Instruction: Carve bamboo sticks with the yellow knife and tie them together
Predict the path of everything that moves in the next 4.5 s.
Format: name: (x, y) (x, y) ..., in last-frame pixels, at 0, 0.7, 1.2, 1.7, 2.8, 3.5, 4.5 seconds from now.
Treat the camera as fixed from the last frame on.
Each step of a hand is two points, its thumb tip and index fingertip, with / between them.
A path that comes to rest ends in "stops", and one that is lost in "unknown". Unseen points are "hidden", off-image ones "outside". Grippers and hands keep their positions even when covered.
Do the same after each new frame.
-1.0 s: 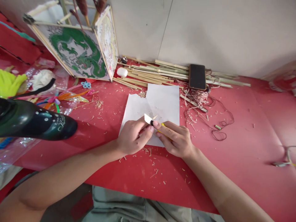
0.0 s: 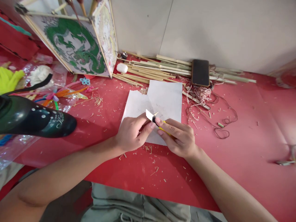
left hand: (154, 125)/(152, 125) (155, 126)/(153, 126) (156, 126)/(152, 128) (157, 122)/(154, 125) (155, 122)/(149, 130) (155, 122)/(144, 129) (155, 122)/(139, 130)

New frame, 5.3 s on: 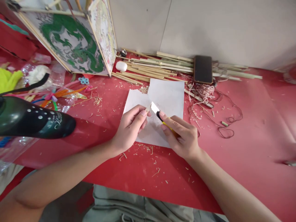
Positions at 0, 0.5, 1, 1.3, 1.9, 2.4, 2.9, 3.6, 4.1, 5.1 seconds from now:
yellow utility knife: (166, 125) (163, 127) (163, 128) (163, 128) (163, 129) (162, 127) (165, 126) (161, 129) stops
short pointed bamboo stick: (146, 112) (145, 115) (145, 122) (145, 121) (145, 121) (152, 129) (142, 116) (146, 121) (146, 121) (144, 119)
left hand: (148, 111)/(150, 117) (151, 116)/(146, 125) (157, 122)/(156, 125) (157, 123)/(150, 127) (157, 123)/(149, 125) (163, 133)/(145, 136) (150, 114)/(149, 120) (155, 122)/(152, 125) stops
right hand: (165, 128)/(162, 112) (163, 131)/(158, 117) (162, 133)/(157, 119) (162, 132)/(157, 119) (162, 133)/(157, 120) (163, 131)/(156, 116) (164, 130)/(161, 115) (162, 133)/(155, 119) (162, 132)/(156, 118) (161, 130)/(155, 117)

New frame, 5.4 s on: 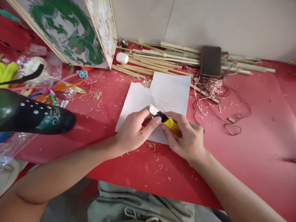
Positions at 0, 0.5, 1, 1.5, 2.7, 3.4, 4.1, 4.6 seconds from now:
yellow utility knife: (169, 123) (171, 126) (171, 128) (171, 136) (175, 141) (172, 140) (174, 140) (172, 139)
short pointed bamboo stick: (149, 119) (151, 123) (151, 125) (150, 124) (152, 124) (150, 124) (149, 123) (152, 120)
left hand: (161, 119)/(153, 123) (163, 125)/(160, 125) (164, 127)/(159, 128) (164, 131)/(156, 127) (166, 129)/(151, 131) (166, 127)/(153, 132) (163, 126)/(153, 127) (162, 125)/(154, 125)
right hand: (163, 126)/(164, 115) (163, 127)/(166, 122) (164, 129)/(165, 124) (163, 124)/(165, 135) (163, 124)/(168, 134) (162, 120)/(166, 131) (162, 122)/(167, 133) (161, 120)/(166, 132)

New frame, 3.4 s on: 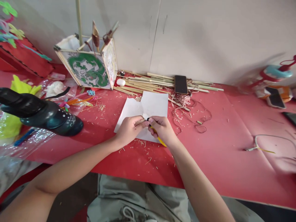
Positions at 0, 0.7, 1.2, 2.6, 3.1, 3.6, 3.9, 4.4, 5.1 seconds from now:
yellow utility knife: (155, 132) (155, 131) (155, 131) (155, 131) (156, 127) (157, 128) (154, 131) (161, 125) (154, 130)
short pointed bamboo stick: (140, 123) (140, 123) (142, 120) (140, 123) (142, 124) (141, 119) (141, 118) (141, 115) (143, 115)
left hand: (150, 123)/(143, 129) (149, 124)/(143, 125) (149, 123)/(143, 124) (151, 126)/(141, 128) (152, 126)/(143, 130) (144, 116)/(145, 123) (142, 120)/(144, 124) (140, 120)/(141, 116) (145, 116)/(144, 119)
right hand: (147, 119)/(151, 127) (147, 120)/(151, 128) (147, 119)/(151, 128) (147, 120)/(152, 129) (151, 114)/(152, 124) (153, 113)/(152, 122) (148, 118)/(149, 126) (160, 110)/(157, 118) (150, 117)/(150, 125)

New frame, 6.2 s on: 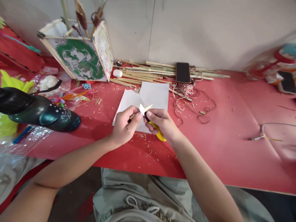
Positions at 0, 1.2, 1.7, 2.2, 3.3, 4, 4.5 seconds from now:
yellow utility knife: (153, 125) (153, 123) (153, 124) (155, 122) (157, 122) (163, 119) (158, 121)
short pointed bamboo stick: (141, 112) (141, 110) (144, 110) (143, 109) (140, 111) (142, 113) (139, 106)
left hand: (142, 113)/(141, 119) (142, 110)/(143, 115) (140, 115)/(143, 115) (140, 113)/(143, 110) (139, 113)/(142, 111) (138, 114)/(141, 113) (138, 108)/(139, 110)
right hand: (144, 113)/(146, 122) (146, 108)/(148, 118) (147, 110)/(148, 121) (150, 109)/(150, 119) (150, 109)/(151, 119) (158, 103)/(158, 111) (153, 106)/(153, 116)

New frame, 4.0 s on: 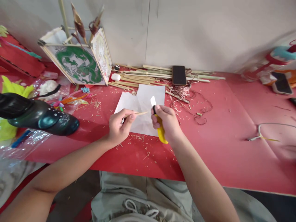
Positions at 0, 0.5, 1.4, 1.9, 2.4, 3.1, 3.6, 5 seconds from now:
yellow utility knife: (158, 121) (153, 123) (158, 120) (149, 124) (148, 126) (148, 126) (147, 126) (152, 122)
short pointed bamboo stick: (137, 115) (135, 108) (137, 109) (140, 112) (141, 111) (141, 110) (140, 111) (142, 107)
left hand: (134, 116)/(137, 115) (134, 110)/(135, 112) (136, 108)/(137, 114) (139, 114)/(142, 115) (137, 115)/(139, 121) (136, 114)/(137, 121) (134, 115)/(136, 122) (138, 111)/(142, 109)
right hand: (153, 105)/(153, 113) (148, 108)/(148, 117) (154, 103)/(153, 113) (144, 110)/(145, 120) (141, 113)/(142, 123) (141, 114)/(142, 123) (141, 113)/(142, 123) (146, 109)/(147, 118)

